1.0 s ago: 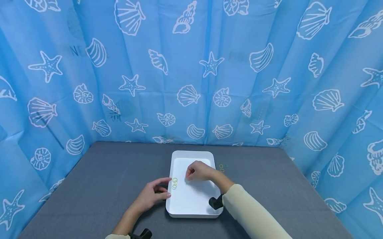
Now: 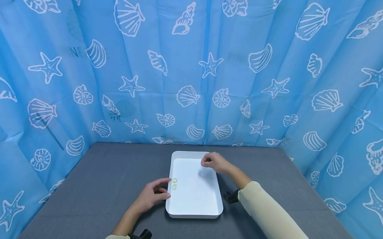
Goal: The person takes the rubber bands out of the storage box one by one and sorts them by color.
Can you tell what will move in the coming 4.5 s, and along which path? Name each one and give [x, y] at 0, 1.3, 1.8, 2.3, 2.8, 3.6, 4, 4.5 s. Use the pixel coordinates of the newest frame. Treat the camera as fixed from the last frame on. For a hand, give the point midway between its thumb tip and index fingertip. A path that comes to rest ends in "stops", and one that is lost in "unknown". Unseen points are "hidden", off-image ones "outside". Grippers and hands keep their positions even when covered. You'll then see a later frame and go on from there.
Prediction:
green rubber band: [202, 167] [222, 170] [225, 171] stops
right hand: [206, 165] [226, 168] [229, 169] [231, 169] [231, 169] [229, 161] [222, 153] [210, 152]

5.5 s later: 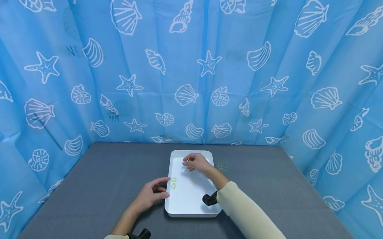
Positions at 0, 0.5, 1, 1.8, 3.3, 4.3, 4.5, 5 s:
right hand: [187, 163] [177, 172] [178, 178] [178, 180] [179, 175] [183, 181] [183, 181] [183, 177]

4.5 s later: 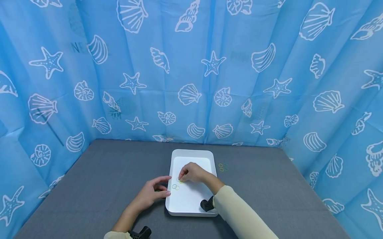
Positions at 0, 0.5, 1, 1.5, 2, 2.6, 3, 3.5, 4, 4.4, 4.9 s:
yellow rubber band: [181, 181] [182, 179] [184, 178] [184, 171] [185, 170] [195, 161] [205, 160] [216, 166] [221, 173] stops
yellow rubber band: [181, 183] [182, 179] [185, 180] [185, 173] [186, 173] [189, 177] stops
right hand: [184, 180] [184, 177] [187, 175] [188, 169] [189, 169] [198, 159] [209, 158] [220, 164] [225, 171] stops

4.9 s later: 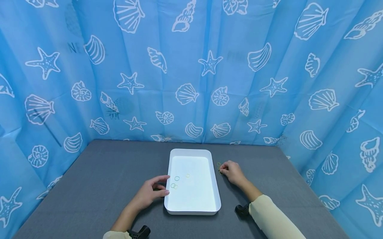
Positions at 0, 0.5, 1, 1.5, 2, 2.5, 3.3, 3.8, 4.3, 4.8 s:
right hand: [224, 171] [224, 171] [225, 171] [224, 166] [217, 157] [204, 156] [191, 165] [189, 173] stops

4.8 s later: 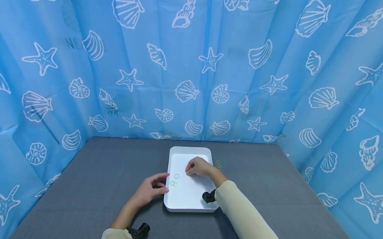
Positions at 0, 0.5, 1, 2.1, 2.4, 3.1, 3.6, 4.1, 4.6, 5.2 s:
yellow rubber band: [187, 174] [186, 174] [187, 174] [202, 159] [211, 158] [221, 170] [222, 173] stops
right hand: [191, 173] [191, 173] [191, 173] [206, 158] [215, 157] [225, 170] stops

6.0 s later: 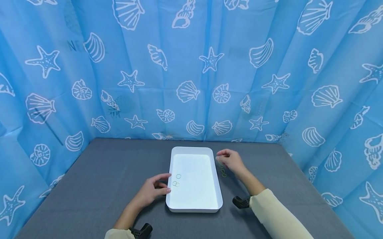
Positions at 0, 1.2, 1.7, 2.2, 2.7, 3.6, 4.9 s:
green rubber band: [178, 176] [178, 176] [178, 176] [178, 176] [179, 177] [182, 173] [202, 161]
right hand: [221, 157] [188, 166] [181, 172] [181, 175] [183, 177] [186, 171] [205, 159]

